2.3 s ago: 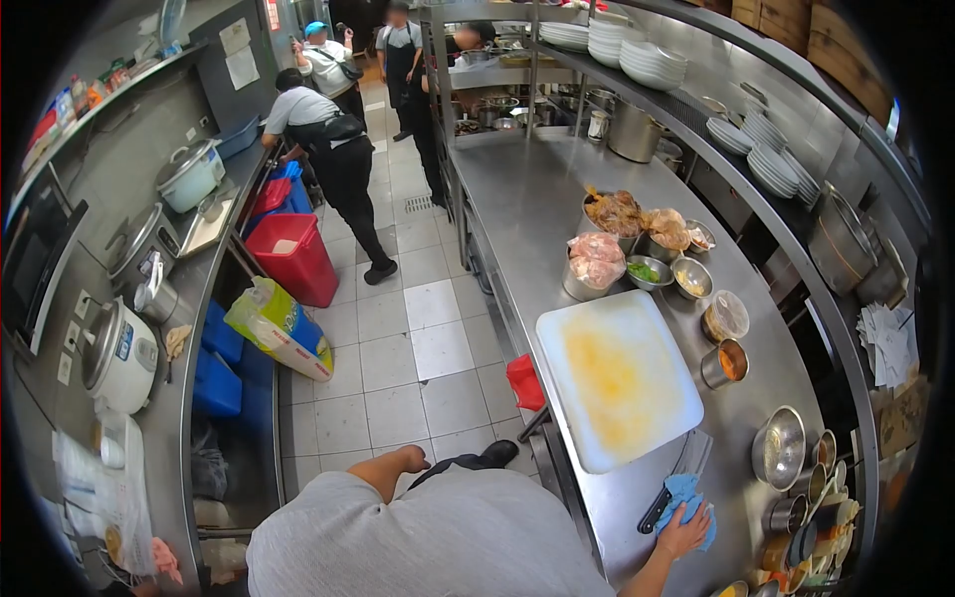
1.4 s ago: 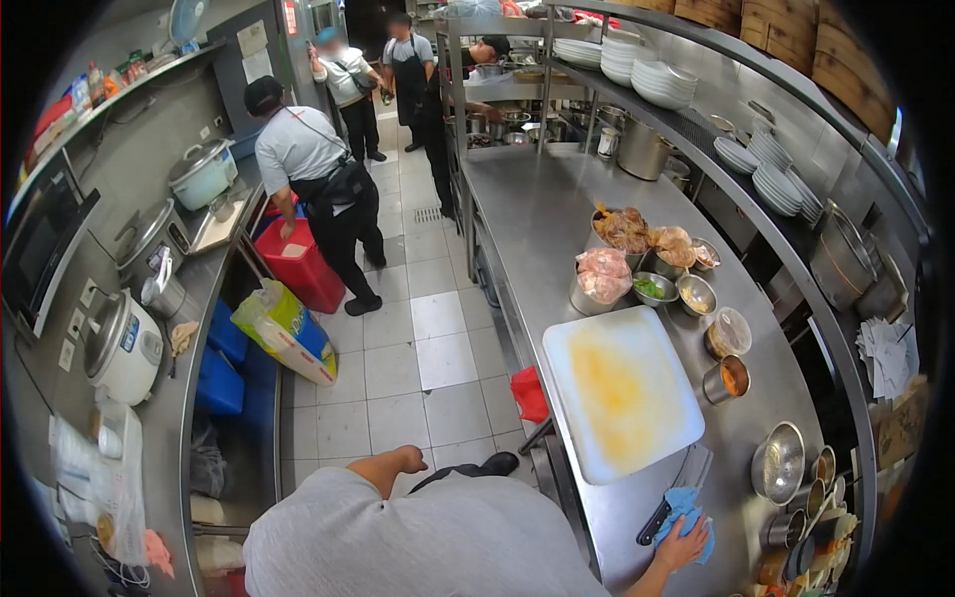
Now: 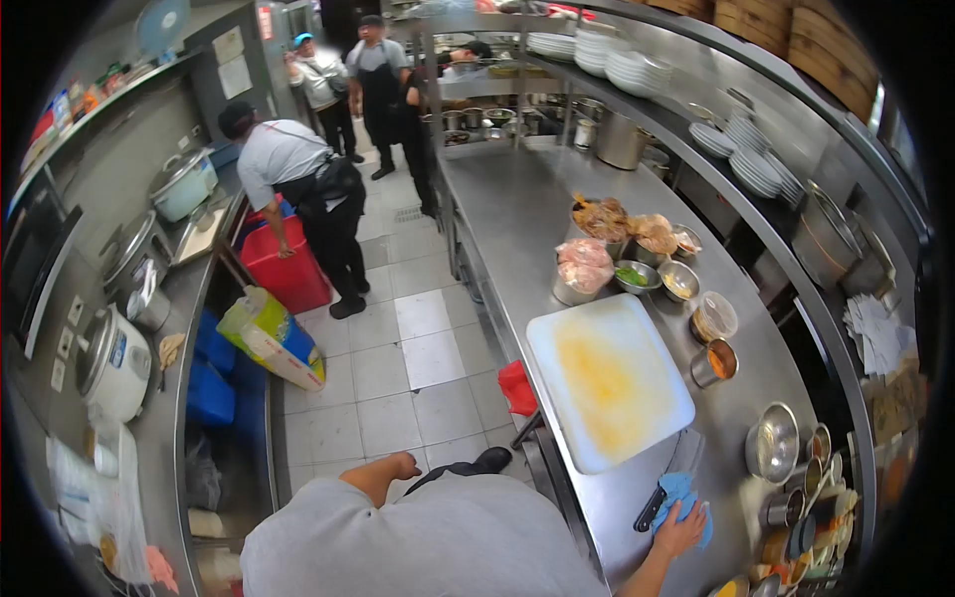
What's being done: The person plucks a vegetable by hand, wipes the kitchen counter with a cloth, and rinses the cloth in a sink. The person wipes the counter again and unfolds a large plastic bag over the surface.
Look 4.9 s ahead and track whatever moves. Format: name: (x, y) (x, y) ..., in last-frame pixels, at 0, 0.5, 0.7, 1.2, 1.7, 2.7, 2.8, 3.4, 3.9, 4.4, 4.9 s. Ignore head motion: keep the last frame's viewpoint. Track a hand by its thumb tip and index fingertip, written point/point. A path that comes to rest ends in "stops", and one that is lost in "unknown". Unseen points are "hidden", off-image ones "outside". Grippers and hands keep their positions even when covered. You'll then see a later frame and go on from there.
blue cleaning cloth: (680, 504) (681, 504) (673, 501) (665, 540) (574, 381) (502, 265) (501, 261) (456, 173) (457, 185) (490, 398) (712, 501)
left hand: (420, 472)/(409, 467) (420, 475)/(411, 466) (422, 471)/(414, 462) (420, 453)/(411, 451) (379, 365)/(374, 365) (484, 236)/(507, 224) (485, 229)/(503, 221) (465, 164)/(456, 157) (471, 175)/(457, 171) (518, 389)/(509, 410) (733, 520)/(744, 506)
right hand: (679, 502)/(701, 498) (680, 502)/(701, 497) (682, 503)/(700, 499) (683, 543)/(677, 537) (568, 326)/(580, 326) (520, 223)/(531, 219) (523, 222)/(533, 220) (518, 252)/(529, 245) (351, 413)/(343, 422) (350, 494)/(347, 501) (323, 516)/(321, 519)

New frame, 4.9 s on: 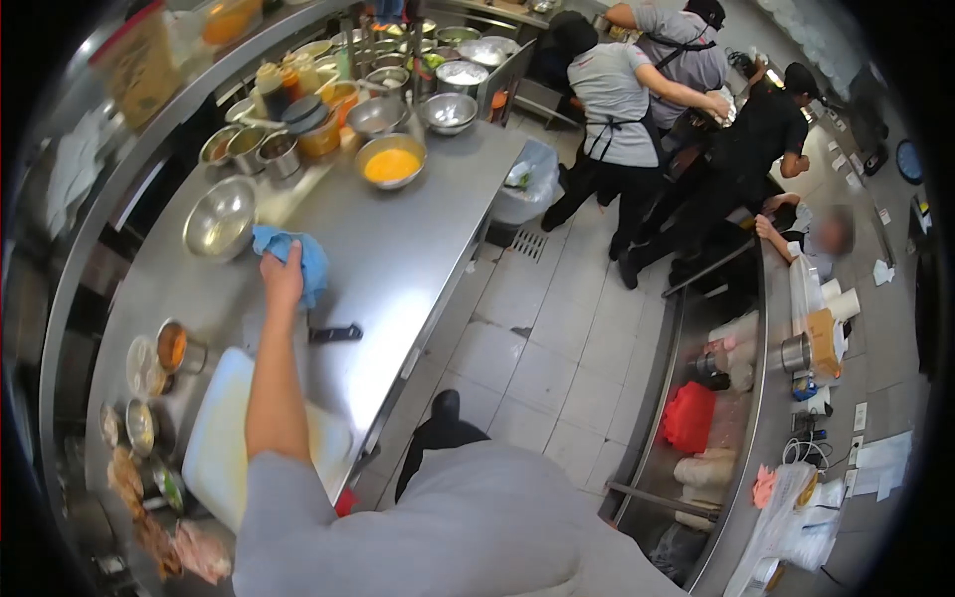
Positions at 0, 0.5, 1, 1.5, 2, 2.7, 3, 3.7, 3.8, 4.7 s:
blue cleaning cloth: (295, 260) (437, 211) (492, 180) (416, 370) (447, 350) (418, 261) (416, 262) (496, 141) (497, 138) (513, 161)
left hand: (296, 241)/(280, 234) (465, 193)/(442, 178) (510, 175)/(504, 152) (458, 372)/(431, 366) (464, 310)/(439, 329) (499, 377)/(478, 395) (524, 408)/(507, 422) (512, 431)/(511, 446) (510, 431)/(511, 444) (525, 456)/(531, 468)
right hand: (584, 524)/(586, 521) (587, 433)/(590, 436) (618, 292)/(621, 293) (522, 161)/(516, 153) (467, 188)/(463, 164) (468, 189)/(461, 165) (439, 259)/(415, 241) (483, 161)/(476, 146) (486, 157)/(480, 141) (490, 161)/(501, 158)

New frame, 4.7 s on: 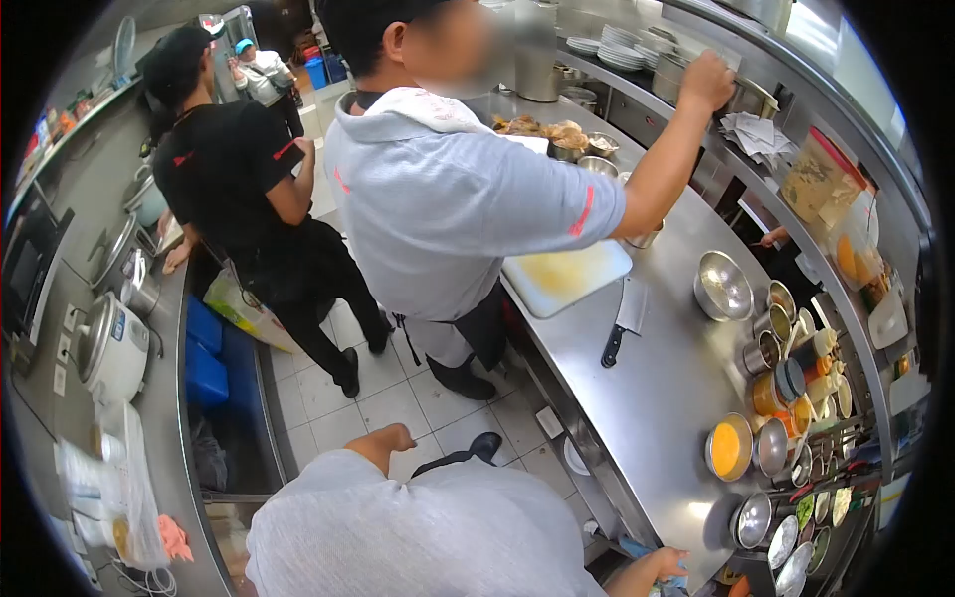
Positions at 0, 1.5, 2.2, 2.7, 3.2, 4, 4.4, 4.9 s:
blue cleaning cloth: (675, 582) (665, 587) (665, 591) hidden hidden outside outside outside
left hand: (416, 441)/(401, 439) (458, 430)/(447, 427) (452, 431)/(441, 426) (441, 434)/(431, 422) (506, 463)/(510, 455) (682, 550)/(707, 531) (687, 547)/(709, 524) outside/(799, 590)
right hand: (689, 553)/(684, 568) (696, 550)/(687, 574) (696, 553)/(687, 574) (693, 550)/(688, 572) outside outside outside outside

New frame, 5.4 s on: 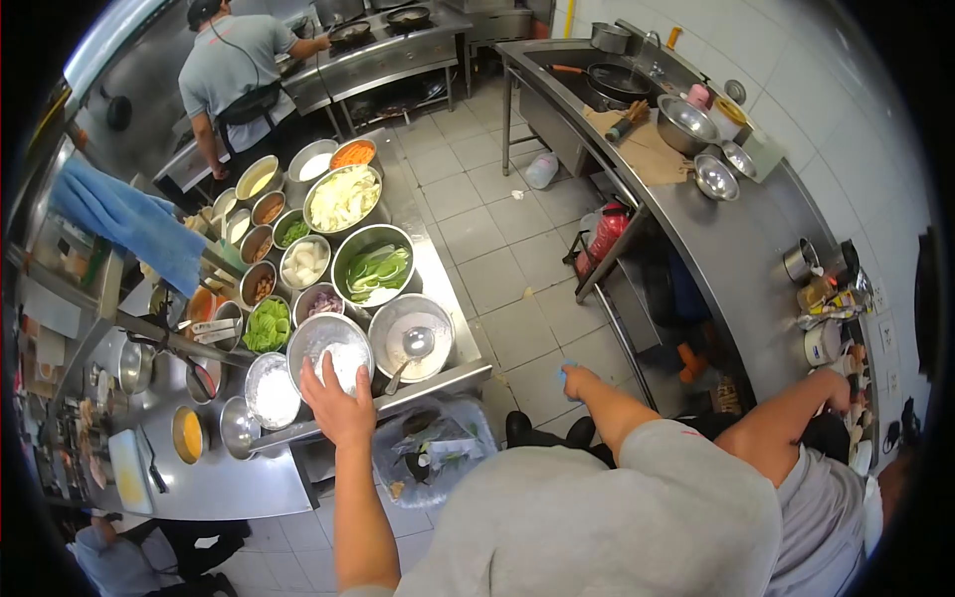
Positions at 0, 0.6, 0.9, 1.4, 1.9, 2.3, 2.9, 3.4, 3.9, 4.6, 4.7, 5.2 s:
blue cleaning cloth: (567, 381) (600, 355) (599, 305) (532, 142) (532, 68) (542, 62) (575, 41) (622, 85) (626, 83) (604, 52) (602, 54) (605, 62)
left hand: (360, 367)/(326, 351) (358, 365)/(319, 349) (347, 345)/(299, 343) (502, 142)/(485, 128) (539, 67)/(536, 68) (541, 62)/(538, 58) (579, 39)/(573, 40) (620, 97)/(623, 95) (621, 85)/(624, 84) (607, 54)/(610, 62) (607, 48)/(609, 55) (607, 58)/(613, 67)
right hand: (571, 386)/(565, 366) (595, 344)/(600, 337) (595, 296)/(600, 294) (539, 127)/(525, 136) (557, 100)/(560, 103) (564, 81)/(568, 82) (585, 82)/(588, 81) (589, 84)/(591, 93) (589, 87)/(591, 98) (605, 44)/(609, 49) (610, 48)/(614, 54) (602, 55)/(603, 64)

